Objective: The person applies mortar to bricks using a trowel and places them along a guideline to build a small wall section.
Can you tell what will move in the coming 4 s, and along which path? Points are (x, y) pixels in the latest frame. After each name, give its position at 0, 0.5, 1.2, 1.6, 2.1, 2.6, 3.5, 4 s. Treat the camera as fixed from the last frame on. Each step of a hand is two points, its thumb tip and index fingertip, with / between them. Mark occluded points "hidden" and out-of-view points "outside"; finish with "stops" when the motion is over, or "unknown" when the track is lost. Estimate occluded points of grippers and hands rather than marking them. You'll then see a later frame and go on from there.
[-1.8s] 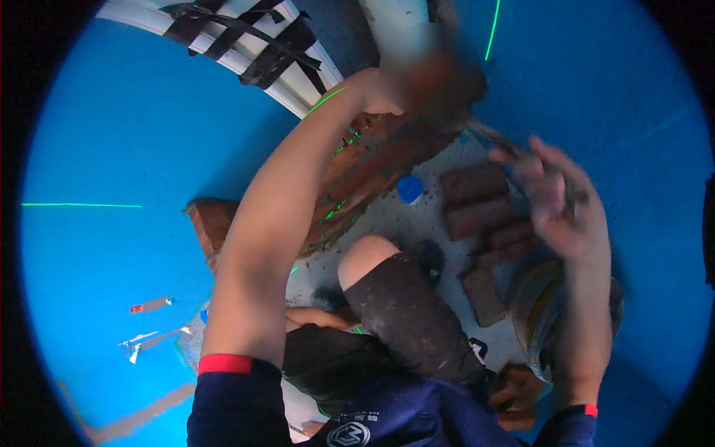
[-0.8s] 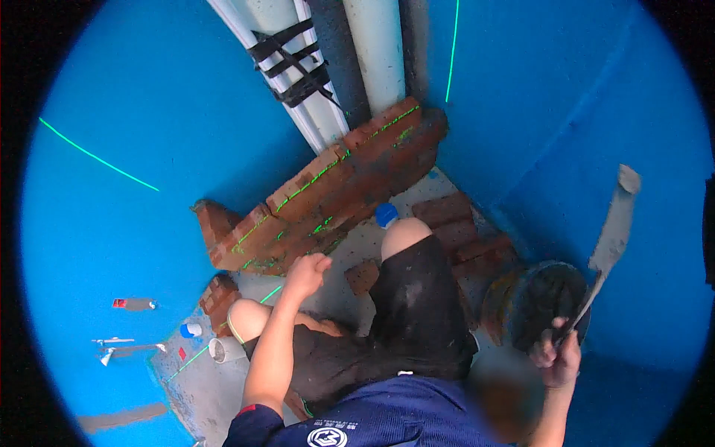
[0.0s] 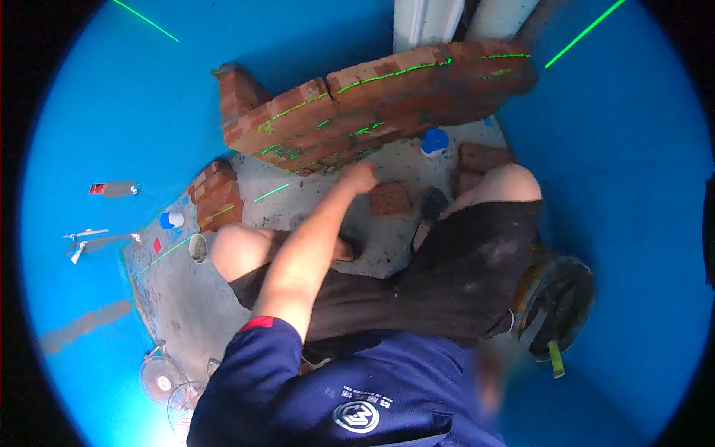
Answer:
steel brick trowel: hidden hidden (482, 169) (402, 203) (421, 197) (424, 204) (624, 287) (578, 316)
red half brick: (389, 199) (395, 200) (383, 193) (361, 209) (372, 200) (360, 197) (397, 201) (405, 197)
left hand: (374, 180)/(370, 176) (396, 220)/(394, 185) (388, 188)/(387, 196) (368, 202)/(372, 205) (375, 197)/(379, 201) (362, 193)/(369, 194) (362, 197)/(391, 173) (369, 191)/(380, 161)
right hand: (483, 382)/(493, 379) (489, 410)/(489, 415) (489, 263)/(483, 272) (435, 249)/(442, 263) (448, 240)/(459, 249) (446, 246)/(453, 267) (590, 336)/(573, 353) (585, 346)/(588, 352)

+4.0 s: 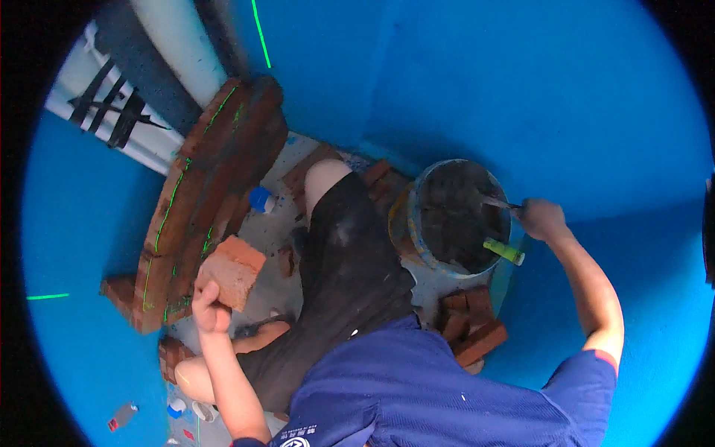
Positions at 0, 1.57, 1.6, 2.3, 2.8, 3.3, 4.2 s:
steel brick trowel: (486, 200) (451, 170) (446, 172) (427, 169) (418, 184) (415, 183) (441, 185)
red half brick: (231, 273) (394, 183) (392, 183) (371, 192) (332, 190) (319, 204) (370, 241)
left hand: (209, 290)/(210, 261) (367, 157)/(409, 163) (365, 156)/(407, 161) (342, 178)/(381, 180) (307, 187)/(346, 189) (288, 197)/(330, 202) (339, 204)/(377, 229)
right hand: (518, 214)/(529, 214) (486, 248)/(488, 239) (484, 249)/(487, 238) (448, 246)/(450, 229) (445, 249)/(447, 231) (464, 243)/(464, 228) (524, 192)/(515, 175)

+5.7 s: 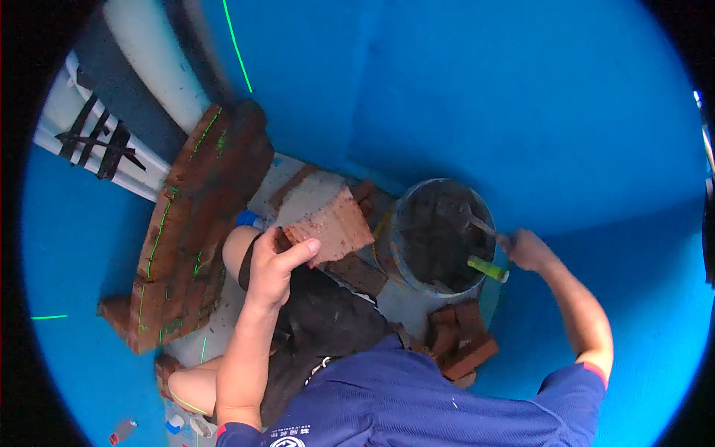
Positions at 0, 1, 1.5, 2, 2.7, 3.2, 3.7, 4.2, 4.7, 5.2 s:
steel brick trowel: (471, 220) (443, 224) (482, 208) (465, 197) (485, 202) (509, 224) (469, 227) (486, 202) (485, 205) (468, 205)
red half brick: (328, 223) (355, 195) (408, 174) (447, 169) (427, 172) (407, 201) (402, 226) (403, 214) (453, 185) (444, 180)
left hand: (313, 244)/(310, 229) (332, 207)/(337, 199) (377, 179)/(397, 193) (418, 173)/(444, 199) (390, 183)/(413, 206) (383, 200)/(393, 221) (386, 222)/(387, 241) (374, 215)/(384, 238) (412, 194)/(438, 222) (402, 192)/(435, 217)
right hand: (501, 240)/(509, 247) (469, 244)/(473, 262) (460, 282)/(455, 271) (434, 256)/(443, 242) (470, 267)/(479, 251) (543, 275)/(543, 256) (536, 249)/(526, 232) (498, 271)/(501, 256) (442, 248)/(447, 235) (434, 258)/(442, 242)

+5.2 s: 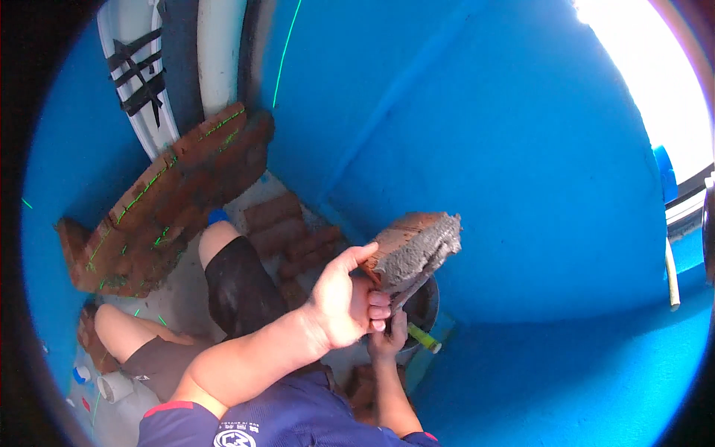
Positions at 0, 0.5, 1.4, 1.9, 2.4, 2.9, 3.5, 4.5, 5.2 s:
steel brick trowel: (422, 277) (433, 281) (374, 382) (366, 404) (358, 401) (357, 396) (355, 392) (347, 388) (344, 389)
red half brick: (409, 248) (344, 239) (269, 127) (265, 82) (250, 86) stops
left hand: (372, 248)/(392, 277) (307, 232)/(325, 261) (274, 109)/(266, 116) (274, 74)/(256, 69) (261, 80)/(251, 71) (256, 79)/(249, 67) (263, 82)/(253, 70) (260, 82)/(250, 66) (260, 80)/(258, 70)
right hand: (379, 315)/(390, 303) (435, 336)/(440, 320) (370, 423)/(375, 417) (375, 443)/(378, 441) (368, 440)/(370, 438) (365, 430)/(370, 425) (360, 428)/(369, 438) (353, 425)/(362, 426) (355, 425)/(361, 429)

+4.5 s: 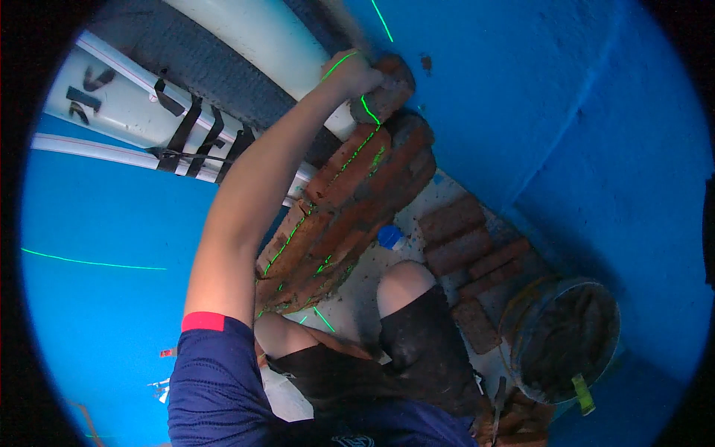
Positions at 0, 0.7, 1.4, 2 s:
steel brick trowel: (498, 407) (494, 409) (510, 421) (461, 250)
red half brick: (383, 91) (380, 93) (352, 105) (401, 232)
left hand: (388, 85)/(367, 67) (386, 82)/(379, 69) (343, 93)/(331, 83) (348, 206)/(397, 213)
right hand: (483, 446)/(491, 446) outside outside (474, 271)/(433, 272)

